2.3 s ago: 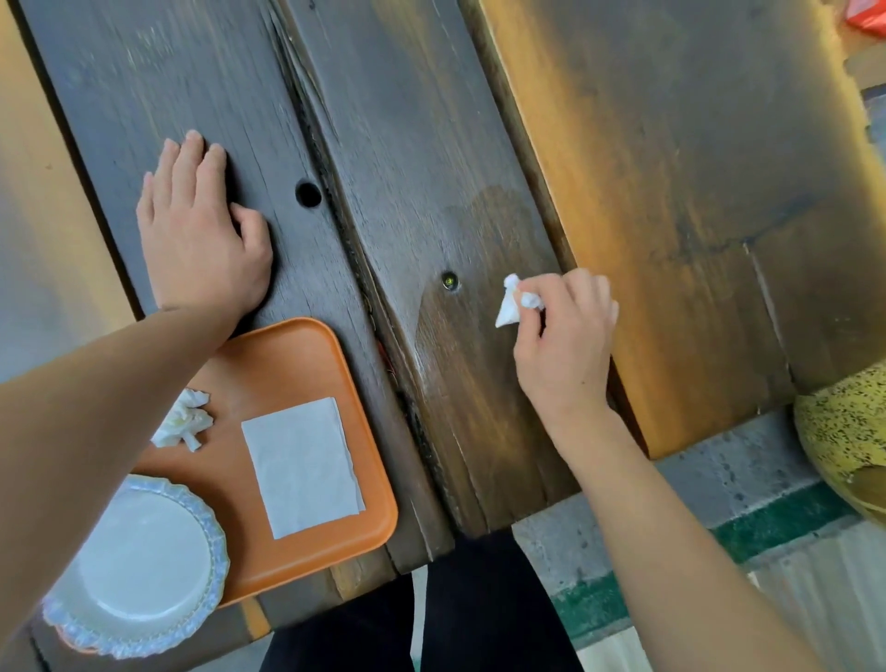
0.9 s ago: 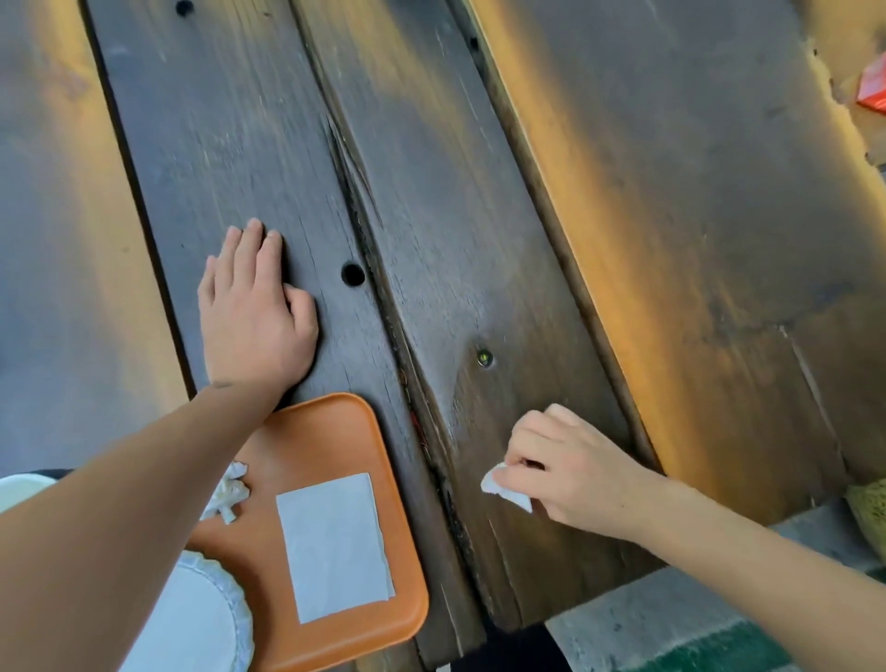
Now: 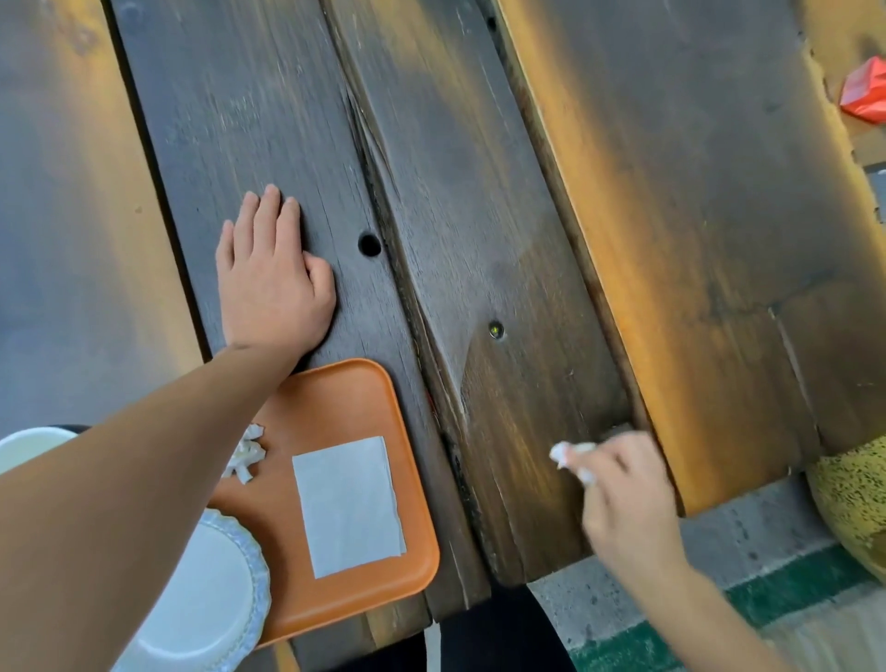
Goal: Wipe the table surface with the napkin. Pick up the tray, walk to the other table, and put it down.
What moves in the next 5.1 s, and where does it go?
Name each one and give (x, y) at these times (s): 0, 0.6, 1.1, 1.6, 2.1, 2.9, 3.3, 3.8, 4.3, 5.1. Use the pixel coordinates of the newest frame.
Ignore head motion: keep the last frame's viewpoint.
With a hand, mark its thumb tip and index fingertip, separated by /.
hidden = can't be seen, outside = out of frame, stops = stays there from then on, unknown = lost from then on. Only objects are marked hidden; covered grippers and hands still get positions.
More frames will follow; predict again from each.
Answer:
crumpled white napkin: (572, 457) (447, 439) (319, 418) (315, 391) (315, 391) (315, 391) (320, 391) (322, 386) (320, 397) (112, 501)
orange plastic tray: (270, 506) (270, 506) (270, 506) (270, 506) (270, 506) (266, 506) (271, 505) (275, 502) (274, 519) outside
black cup with white inside: (39, 454) (39, 454) (39, 454) (39, 454) (39, 454) (39, 454) (77, 473) (70, 469) (60, 490) outside
blue-rimmed white plate: (187, 596) (187, 596) (187, 596) (187, 596) (187, 596) (187, 596) (200, 591) (199, 592) (186, 615) outside
flat folded white napkin: (349, 506) (349, 506) (349, 506) (349, 506) (349, 506) (349, 506) (351, 507) (354, 503) (356, 520) outside
crumpled white napkin: (245, 453) (245, 453) (245, 453) (245, 453) (245, 453) (245, 453) (237, 451) (237, 448) (233, 464) outside
left hand: (304, 253)/(280, 199) (301, 249)/(281, 197) (302, 254)/(283, 200) (273, 260)/(269, 238) outside (48, 587)/(65, 566) (62, 577)/(73, 551) (65, 571)/(79, 522) (67, 599)/(71, 549) unknown
right hand: (598, 463)/(574, 452) (453, 441)/(459, 431) (355, 408)/(340, 417) (394, 485)/(389, 451) (389, 481)/(405, 456) (404, 473)/(404, 473) (410, 466)/(411, 463) (423, 458)/(421, 455) (425, 473)/(420, 468) outside/(451, 669)

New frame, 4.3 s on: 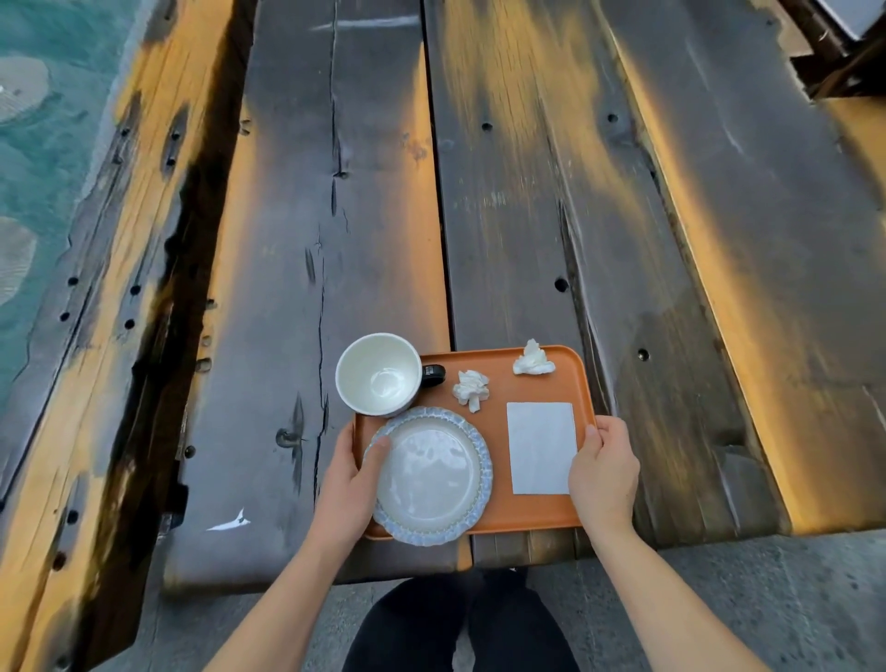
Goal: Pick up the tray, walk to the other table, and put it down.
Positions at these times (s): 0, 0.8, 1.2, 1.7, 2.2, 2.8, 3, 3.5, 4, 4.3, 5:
crumpled white napkin: (533, 360) (616, 285) (599, 241) (274, 427) hidden hidden hidden hidden hidden hidden hidden
orange plastic tray: (476, 441) (502, 434) (517, 422) (329, 650) outside hidden hidden hidden hidden hidden hidden
black cup with white inside: (379, 374) (324, 312) (282, 335) outside hidden hidden hidden hidden hidden hidden hidden
blue-rimmed white plate: (428, 475) (426, 514) (449, 533) outside outside hidden hidden hidden hidden hidden hidden
flat folded white napkin: (541, 448) (644, 449) (668, 412) (468, 576) outside hidden hidden hidden hidden hidden hidden
crumpled white napkin: (471, 389) (502, 341) (490, 326) (201, 611) outside hidden hidden hidden hidden hidden hidden
left hand: (382, 431)/(372, 413) (296, 427)/(308, 391) (285, 486)/(338, 490) outside unknown
right hand: (595, 426)/(587, 425) (731, 409)/(718, 376) (735, 345)/(710, 336) (480, 426)/(465, 444) outside unknown

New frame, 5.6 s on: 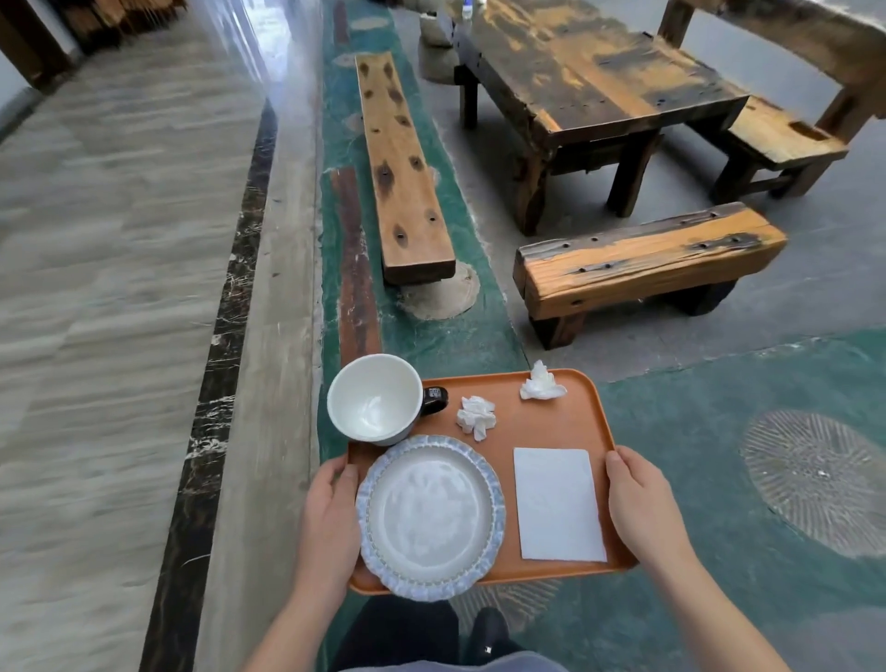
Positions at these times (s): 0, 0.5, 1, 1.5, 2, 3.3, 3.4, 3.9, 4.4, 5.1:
crumpled white napkin: (541, 384) (507, 236) (498, 156) (537, 91) (539, 66) (499, 1) outside outside outside outside
orange plastic tray: (486, 479) (460, 296) (456, 202) (502, 129) (512, 97) (486, 25) (487, 21) (488, 15) (469, 1) outside
black cup with white inside: (375, 399) (392, 239) (403, 158) (455, 91) (470, 71) (450, 8) (452, 4) outside outside outside
blue-rimmed white plate: (431, 517) (420, 313) (423, 214) (474, 139) (489, 105) (473, 33) (474, 28) (474, 21) (455, 6) outside
flat folded white napkin: (558, 503) (506, 309) (492, 211) (534, 137) (539, 99) (507, 25) (508, 21) (507, 15) (484, 1) outside
crumpled white napkin: (476, 416) (460, 257) (458, 173) (502, 106) (510, 80) (481, 14) (482, 10) (484, 5) outside outside
left hand: (351, 465)/(365, 458) (370, 279)/(378, 279) (386, 185)/(391, 185) (442, 112)/(448, 115) (460, 89)/(467, 94) (448, 23)/(455, 24) (450, 20)/(456, 21) (452, 13)/(456, 20) outside outside
right hand: (618, 453)/(599, 475) (521, 279)/(532, 288) (501, 195)/(521, 199) (550, 134)/(553, 128) (548, 91)/(556, 91) (517, 18)/(518, 29) (517, 14)/(518, 25) (507, 12)/(516, 16) outside/(497, 7) outside

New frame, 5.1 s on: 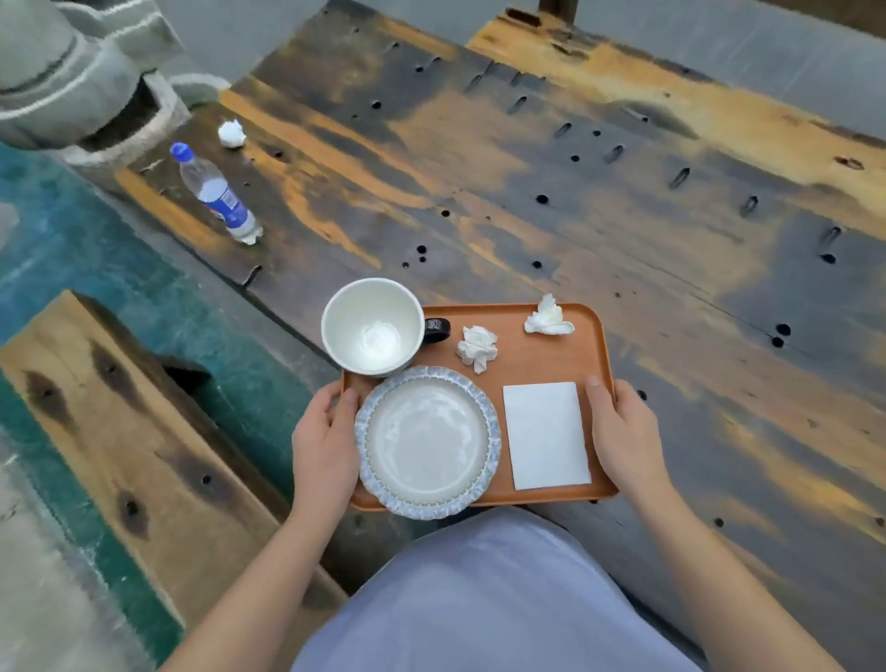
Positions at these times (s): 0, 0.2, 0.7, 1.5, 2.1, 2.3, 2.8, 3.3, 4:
crumpled white napkin: (548, 319) (570, 286) (598, 268) (542, 304) (514, 344) (513, 341) (535, 299) (541, 283) (539, 296)
orange plastic tray: (479, 405) (493, 356) (502, 304) (444, 318) (433, 357) (436, 352) (461, 309) (471, 295) (473, 309)
black cup with white inside: (372, 327) (400, 280) (447, 220) (416, 236) (401, 283) (409, 286) (435, 250) (449, 237) (451, 247)
blue-rimmed white plate: (428, 442) (437, 386) (443, 315) (392, 320) (382, 358) (392, 355) (423, 314) (436, 299) (438, 312)
flat folded white napkin: (547, 435) (552, 392) (542, 355) (470, 373) (451, 406) (457, 397) (483, 350) (494, 332) (493, 345)
crumpled white napkin: (478, 348) (497, 306) (521, 265) (475, 287) (456, 328) (460, 326) (484, 287) (493, 273) (494, 287)
left hand: (349, 388)/(363, 385) (372, 328)/(392, 337) (405, 248)/(408, 270) (372, 250)/(387, 258) (366, 294)/(377, 305) (378, 293)/(386, 300) (404, 263)/(412, 266) (415, 249)/(417, 249) (418, 265)/(420, 262)
right hand: (594, 376)/(591, 411) (607, 344)/(596, 375) (618, 327)/(592, 350) (542, 369)/(516, 381) (512, 401)/(492, 409) (513, 389)/(494, 394) (535, 345)/(519, 350) (544, 328)/(540, 331) (542, 342)/(542, 344)

